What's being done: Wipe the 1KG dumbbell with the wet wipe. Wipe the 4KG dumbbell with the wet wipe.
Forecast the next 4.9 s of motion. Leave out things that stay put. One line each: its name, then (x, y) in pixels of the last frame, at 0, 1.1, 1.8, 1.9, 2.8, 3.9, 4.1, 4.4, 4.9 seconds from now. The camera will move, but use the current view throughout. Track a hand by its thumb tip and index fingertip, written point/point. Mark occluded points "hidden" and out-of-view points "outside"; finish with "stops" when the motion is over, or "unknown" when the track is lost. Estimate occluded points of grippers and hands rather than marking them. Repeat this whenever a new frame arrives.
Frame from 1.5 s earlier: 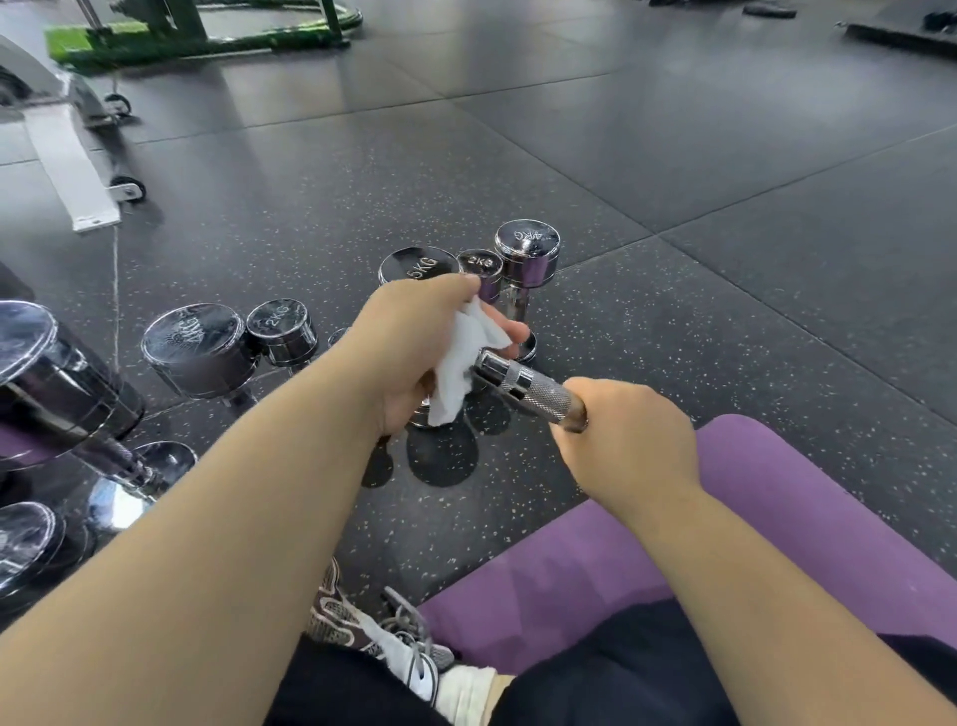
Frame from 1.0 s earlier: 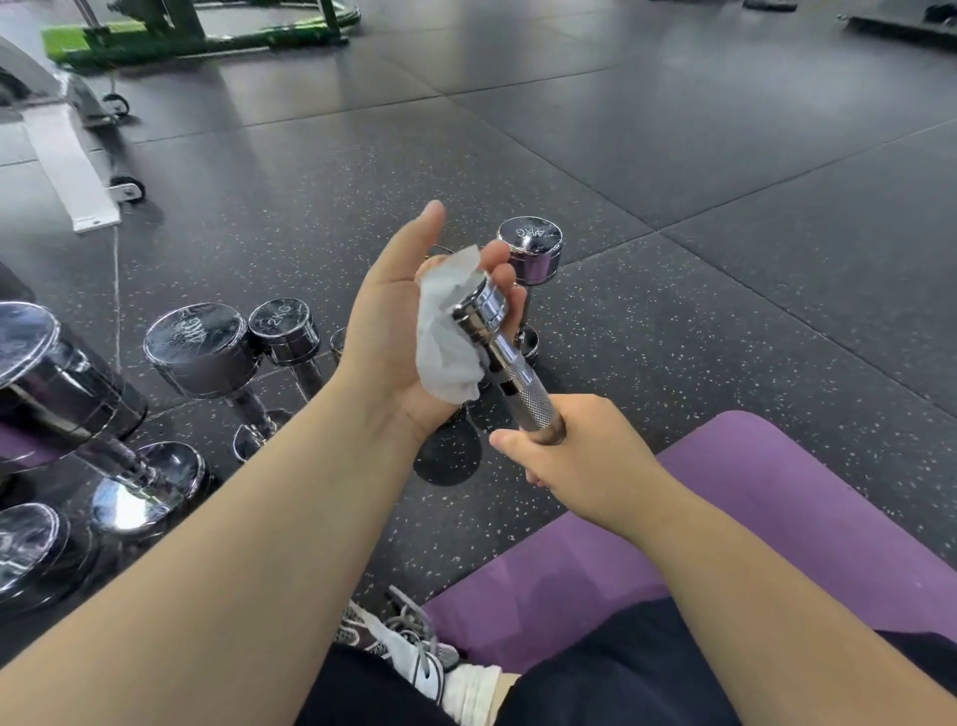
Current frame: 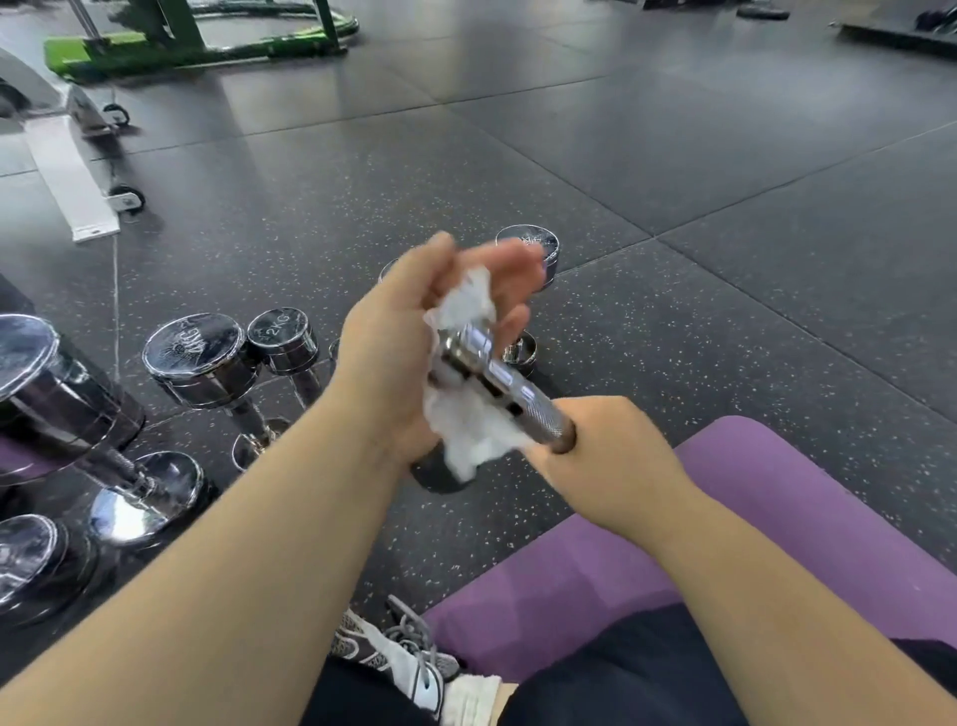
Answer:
small chrome 1KG dumbbell: (526, 406) (507, 384) (520, 427) (521, 421) (627, 313) (607, 306) stops
chrome 4KG dumbbell: (525, 301) (525, 301) (525, 301) (525, 301) (525, 301) (525, 301) (519, 299) (541, 340) (564, 380)
white wet wipe: (467, 392) (487, 377) (419, 434) (419, 422) (567, 380) (501, 378) (490, 377) (474, 384) (571, 363)
left hand: (464, 253)/(540, 280) (511, 292)/(501, 302) (518, 370)/(533, 405) (516, 328)/(563, 383) (561, 358)/(582, 368) (485, 360)/(497, 362) (468, 361)/(480, 360) (451, 360)/(470, 360) (621, 420)/(627, 353)
right hand: (523, 433)/(568, 453) (495, 440)/(526, 471) (567, 439)/(581, 444) (544, 429)/(564, 447) (588, 348)/(596, 340) (509, 313)/(518, 293) (499, 293)/(503, 308) (520, 332)/(517, 342) (534, 419)/(516, 390)

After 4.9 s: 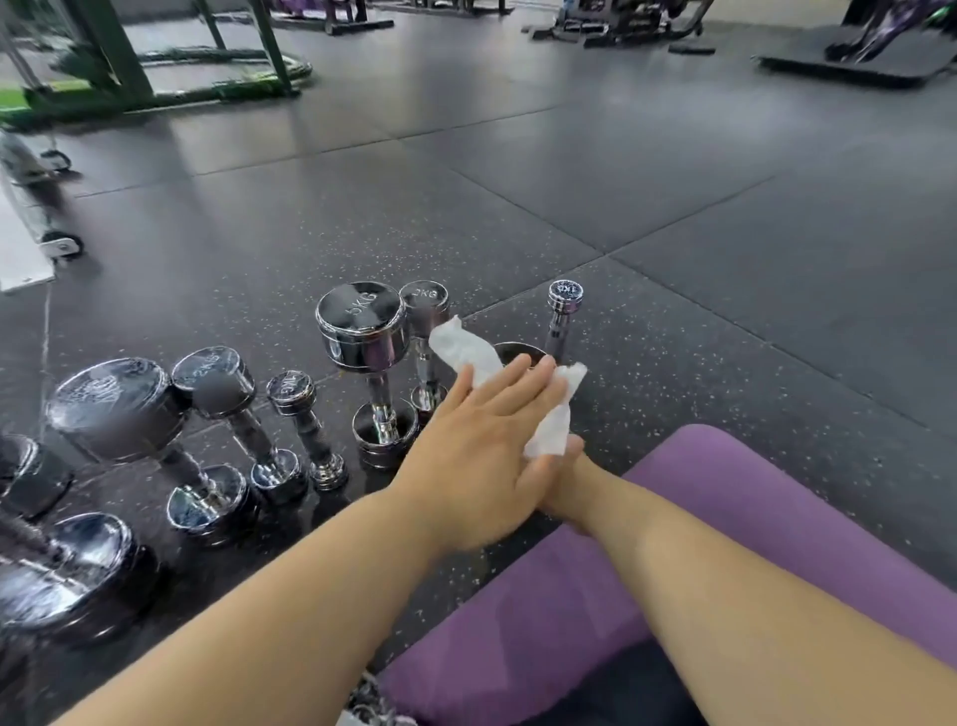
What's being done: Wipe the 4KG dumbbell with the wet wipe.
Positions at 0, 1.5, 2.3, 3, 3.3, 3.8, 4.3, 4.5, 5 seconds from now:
chrome 4KG dumbbell: (514, 401) (500, 442) (498, 441) (502, 446) (502, 440) stops
white wet wipe: (516, 383) (521, 384) (544, 394) (514, 375) (489, 373) (493, 362) (487, 357) (455, 413) (460, 405)
left hand: (567, 439)/(574, 369) (450, 389)/(465, 355) (451, 410)/(483, 369) (487, 358)/(504, 347) (451, 382)/(473, 411) (470, 358)/(486, 398) (482, 339)/(490, 385) (462, 394)/(483, 393) (470, 346)/(494, 377)
right hand: (488, 445)/(469, 415) (569, 370)/(521, 356) (536, 416)/(509, 425) (500, 397)/(551, 302) (528, 371)/(539, 396) (549, 343)/(514, 357) (572, 338)/(511, 355) (571, 342)/(510, 369) (546, 348)/(514, 394)

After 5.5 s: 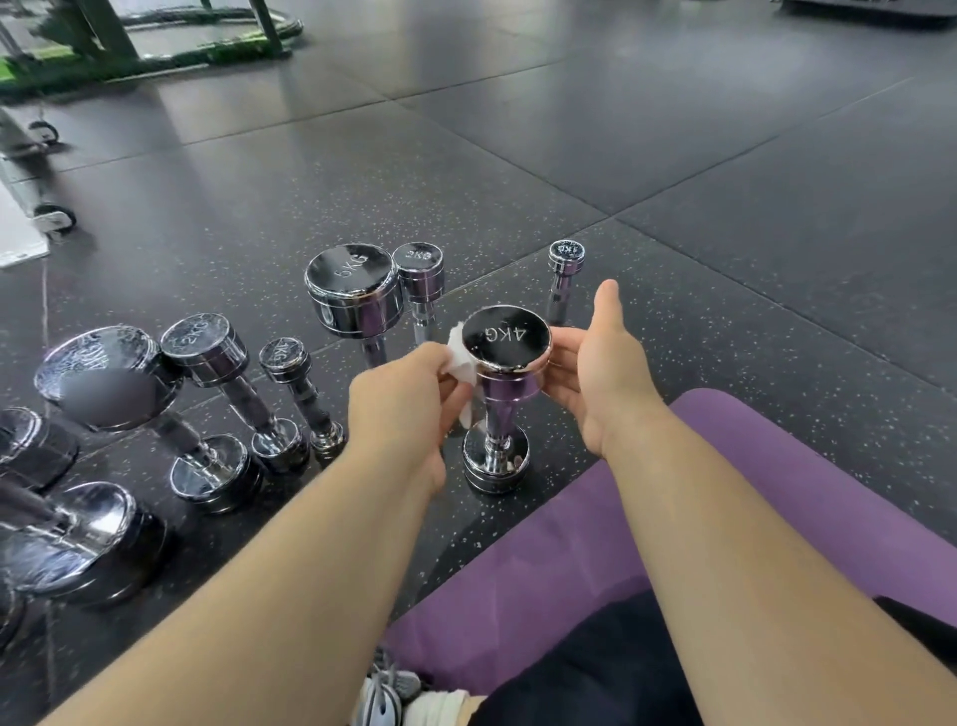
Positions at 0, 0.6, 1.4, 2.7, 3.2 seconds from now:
white wet wipe: (459, 359) (485, 330) (481, 339) (550, 347) (510, 362)
left hand: (452, 361)/(458, 362) (497, 320)/(491, 355) (518, 323)/(511, 354) (522, 358)/(538, 333) (439, 358)/(462, 326)
right hand: (601, 286)/(518, 347) (585, 300)/(519, 347) (584, 299)/(518, 351) (565, 347)/(579, 335) (529, 313)/(510, 326)

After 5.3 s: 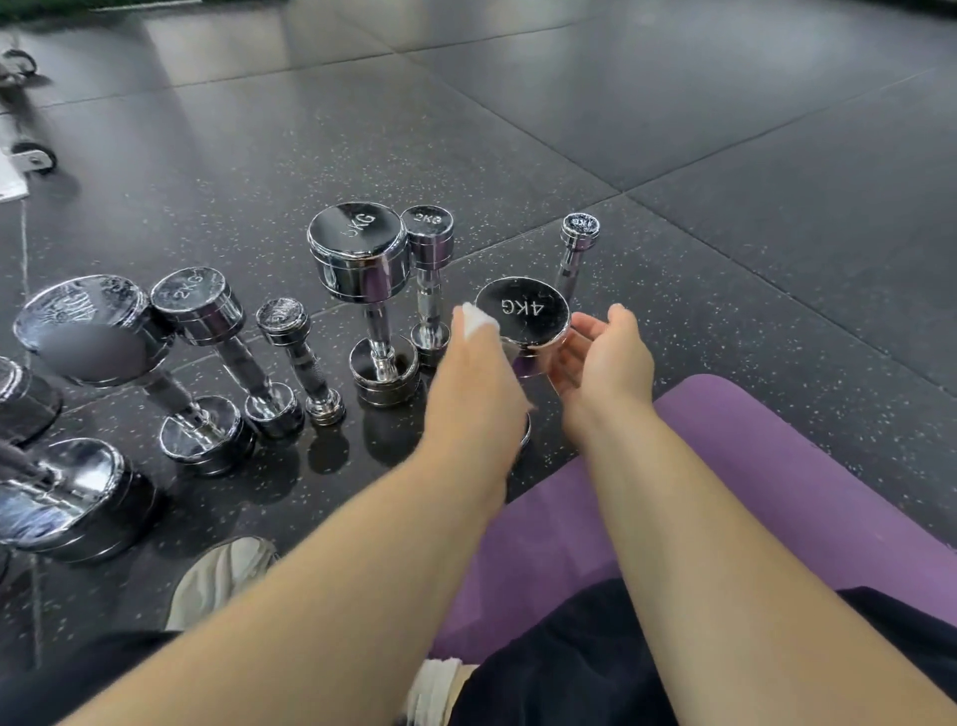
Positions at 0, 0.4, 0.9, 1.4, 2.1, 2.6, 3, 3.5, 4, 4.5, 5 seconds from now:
white wet wipe: (477, 320) (504, 274) (555, 268) (500, 383) (507, 354) (510, 363) (520, 370) (516, 367) (555, 361) (546, 403) (544, 388)
left hand: (488, 318)/(527, 351) (508, 287)/(506, 316) (544, 253)/(531, 292) (491, 388)/(490, 394) (480, 352)/(473, 343) (476, 365)/(478, 357) (487, 355)/(504, 361) (456, 357)/(468, 341) (421, 300)/(448, 295) (430, 321)/(476, 321) (465, 311)/(485, 330)
right hand: (603, 309)/(563, 317) (622, 298)/(562, 303) (657, 309)/(593, 304) (542, 395)/(516, 384) (559, 332)/(548, 310) (558, 309)/(518, 330) (570, 348)/(561, 340) (553, 360)/(539, 310) (507, 204)/(461, 301) (557, 356)/(525, 334) (562, 352)/(542, 338)

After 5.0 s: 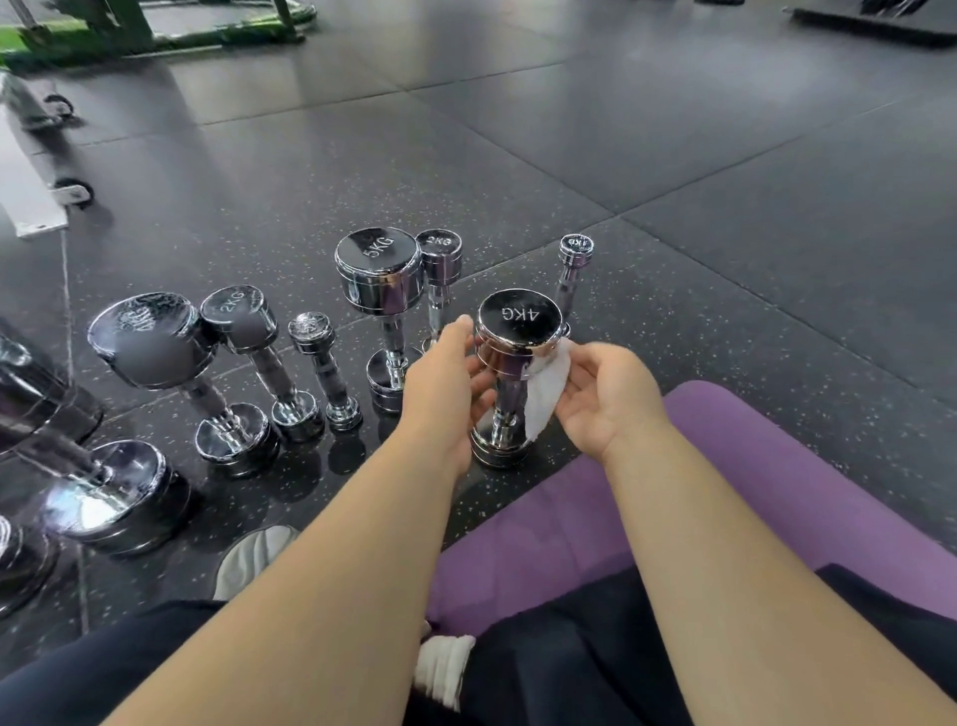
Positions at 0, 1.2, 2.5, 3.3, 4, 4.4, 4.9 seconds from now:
chrome 4KG dumbbell: (510, 383) (510, 416) (493, 434) (490, 439) (493, 437) (492, 437) (516, 453)
white wet wipe: (544, 388) (555, 439) (506, 431) (516, 428) (513, 428) (482, 453) (500, 458)
left hand: (473, 318)/(491, 335) (496, 433)/(480, 440) (484, 437)/(486, 446) (514, 436)/(510, 455) (517, 431)/(508, 441) (478, 466)/(455, 463) (499, 472)/(499, 453)
right hand: (560, 356)/(542, 343) (552, 407)/(560, 402) (536, 366)/(537, 361) (539, 366)/(537, 362) (533, 365)/(534, 361) (535, 365)/(540, 360) (501, 427)/(511, 466)

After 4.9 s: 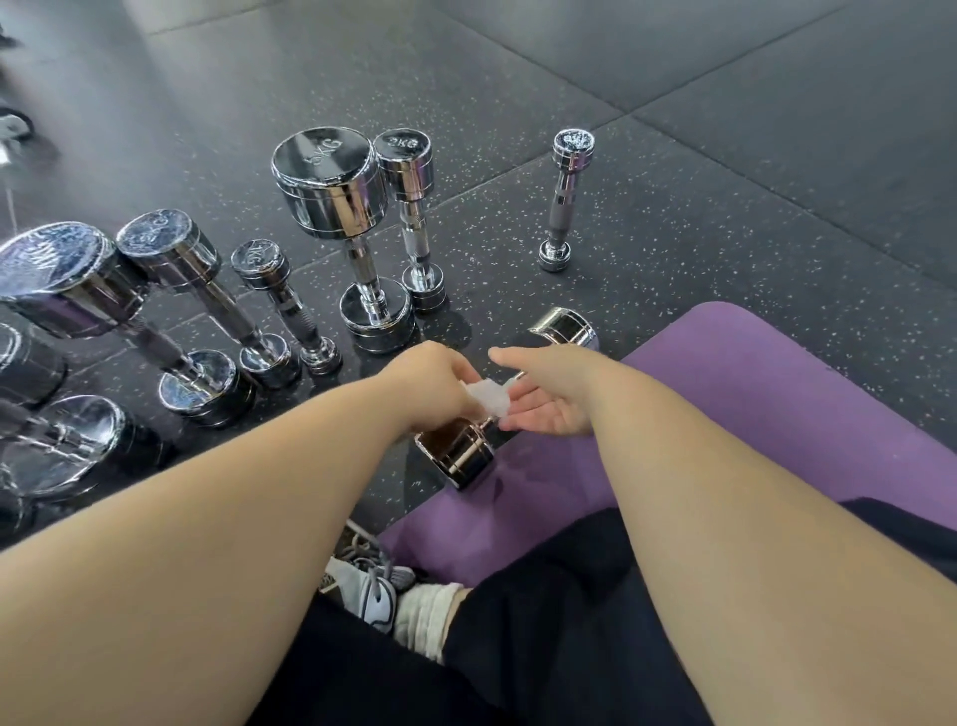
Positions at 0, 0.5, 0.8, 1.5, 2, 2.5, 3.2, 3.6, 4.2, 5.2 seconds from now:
chrome 4KG dumbbell: (505, 392) (472, 374) (461, 362) (473, 371) (488, 383) (486, 383) (501, 397) (492, 385) (494, 373) (455, 282)
white wet wipe: (487, 398) (467, 349) (485, 330) (518, 381) (533, 364) (526, 363) (516, 362) (462, 402) (479, 417) (529, 213)
left hand: (486, 413)/(486, 393) (464, 411)/(435, 366) (439, 406)/(423, 365) (444, 411)/(426, 378) (461, 418)/(436, 395) (420, 391)/(416, 404) (447, 474)/(435, 448) (428, 452)/(419, 436) (455, 461)/(436, 395) (490, 245)/(431, 153)
right hand: (487, 364)/(500, 406) (488, 371)/(481, 375) (516, 363)/(485, 348) (525, 393)/(528, 380) (540, 350)/(551, 337) (504, 362)/(482, 355) (536, 379)/(522, 378) (492, 438)/(478, 416) (462, 386)/(471, 397) (530, 211)/(518, 199)

